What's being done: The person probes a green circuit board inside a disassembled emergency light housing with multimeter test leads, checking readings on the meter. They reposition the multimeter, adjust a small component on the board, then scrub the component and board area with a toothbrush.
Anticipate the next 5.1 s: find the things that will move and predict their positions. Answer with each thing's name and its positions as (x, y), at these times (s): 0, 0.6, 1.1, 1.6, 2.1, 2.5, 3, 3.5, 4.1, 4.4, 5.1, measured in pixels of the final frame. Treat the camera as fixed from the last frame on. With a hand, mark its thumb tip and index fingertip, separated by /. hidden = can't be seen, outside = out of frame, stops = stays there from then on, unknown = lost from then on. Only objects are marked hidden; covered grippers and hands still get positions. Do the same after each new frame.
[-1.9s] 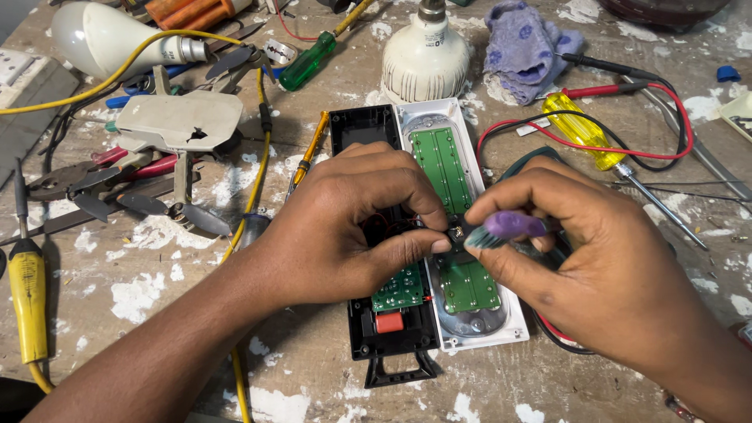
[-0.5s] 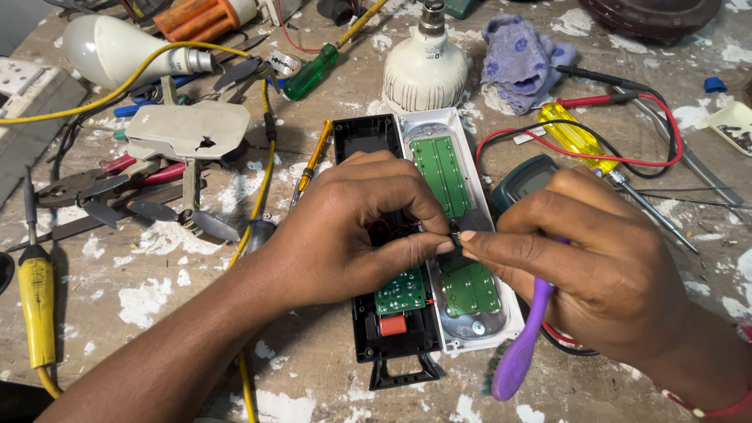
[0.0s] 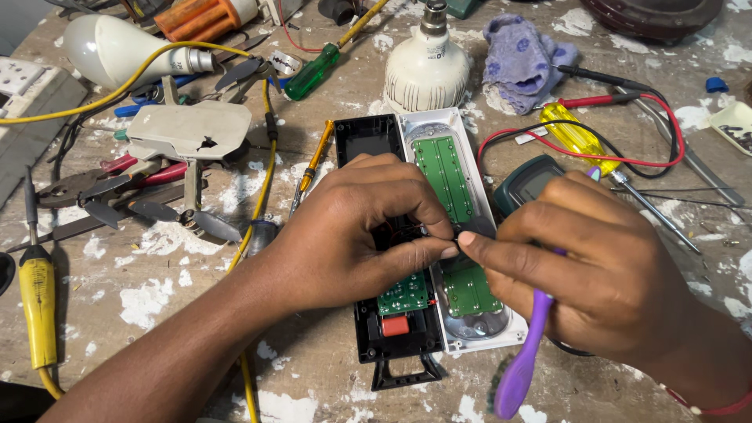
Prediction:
purple toothbrush: (541, 308) (515, 243) (484, 238) (494, 241) (550, 202) (519, 212) (536, 208) (538, 209) (542, 219) (547, 206) (541, 205)
left hand: (442, 255)/(431, 239) (440, 253)/(434, 240) (428, 257)/(428, 237) (437, 253)/(432, 237) (449, 262)/(436, 222) (462, 273)/(443, 225) (462, 273)/(443, 231) stops
right hand: (488, 270)/(472, 243) (479, 263)/(476, 238) (477, 261)/(471, 240) (476, 260)/(479, 240) (559, 194)/(522, 185) (515, 201)/(519, 203) (529, 205)/(541, 196) (531, 205)/(550, 192) (530, 214)/(547, 203) (536, 206)/(561, 194) (530, 204)/(557, 192)

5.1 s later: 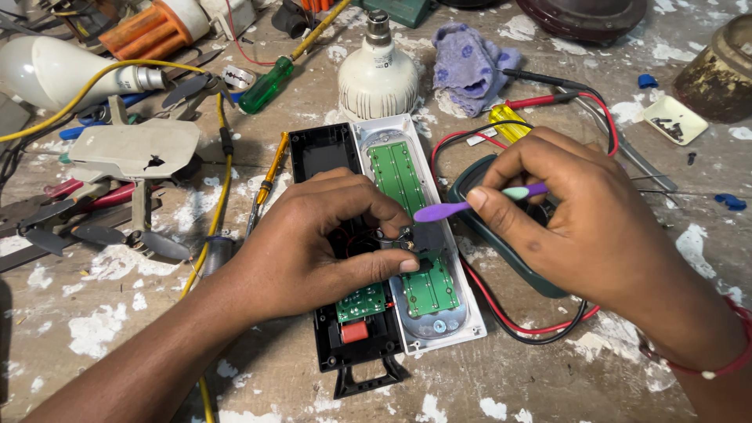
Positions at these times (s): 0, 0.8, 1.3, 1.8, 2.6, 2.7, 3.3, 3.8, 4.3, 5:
purple toothbrush: (484, 201) (484, 197) (475, 202) (470, 201) (491, 177) (489, 174) (466, 221) (480, 231) (480, 237) (513, 199)
small black wired component on a green board: (423, 240) (422, 238) (423, 239) (421, 238) (418, 231) (415, 220) stops
left hand: (407, 271)/(391, 234) (407, 271)/(391, 234) (410, 273)/(386, 238) (409, 274)/(391, 233) (407, 265)/(384, 230) (405, 256)/(379, 223) (405, 250)/(378, 219) (402, 253)/(376, 222) (402, 255)/(373, 221) (410, 255)/(376, 220)
right hand: (474, 201)/(499, 188) (472, 199)/(489, 197) (464, 203)/(485, 197) (458, 204)/(476, 195) (482, 173)/(502, 160) (485, 176)/(496, 156) (464, 234)/(474, 216) (482, 245)/(487, 224) (486, 252)/(487, 232) (509, 207)/(514, 195)

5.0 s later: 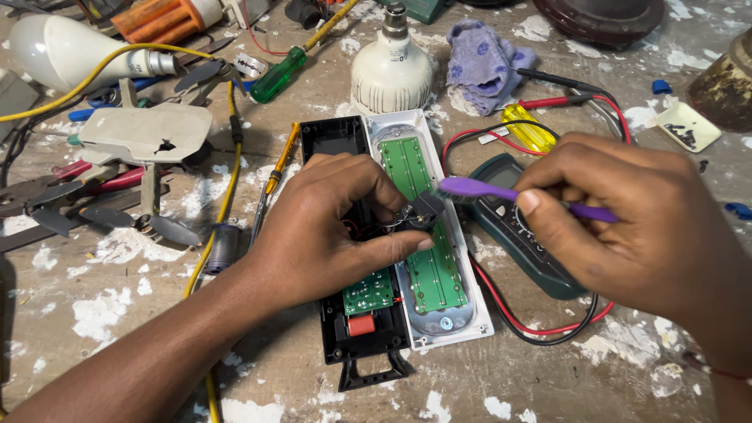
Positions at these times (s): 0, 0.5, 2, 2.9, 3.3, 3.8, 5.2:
purple toothbrush: (526, 199) (494, 202) (502, 191) (502, 203) (488, 216) (495, 210) (488, 188)
left hand: (419, 250)/(386, 215) (418, 247)/(393, 208) (415, 245)/(404, 199) stops
right hand: (522, 206)/(527, 195) (495, 211)/(499, 197) (502, 198)/(504, 180) (511, 218)/(507, 191) (502, 231)/(492, 202) (501, 223)/(500, 201) (494, 199)/(507, 184)

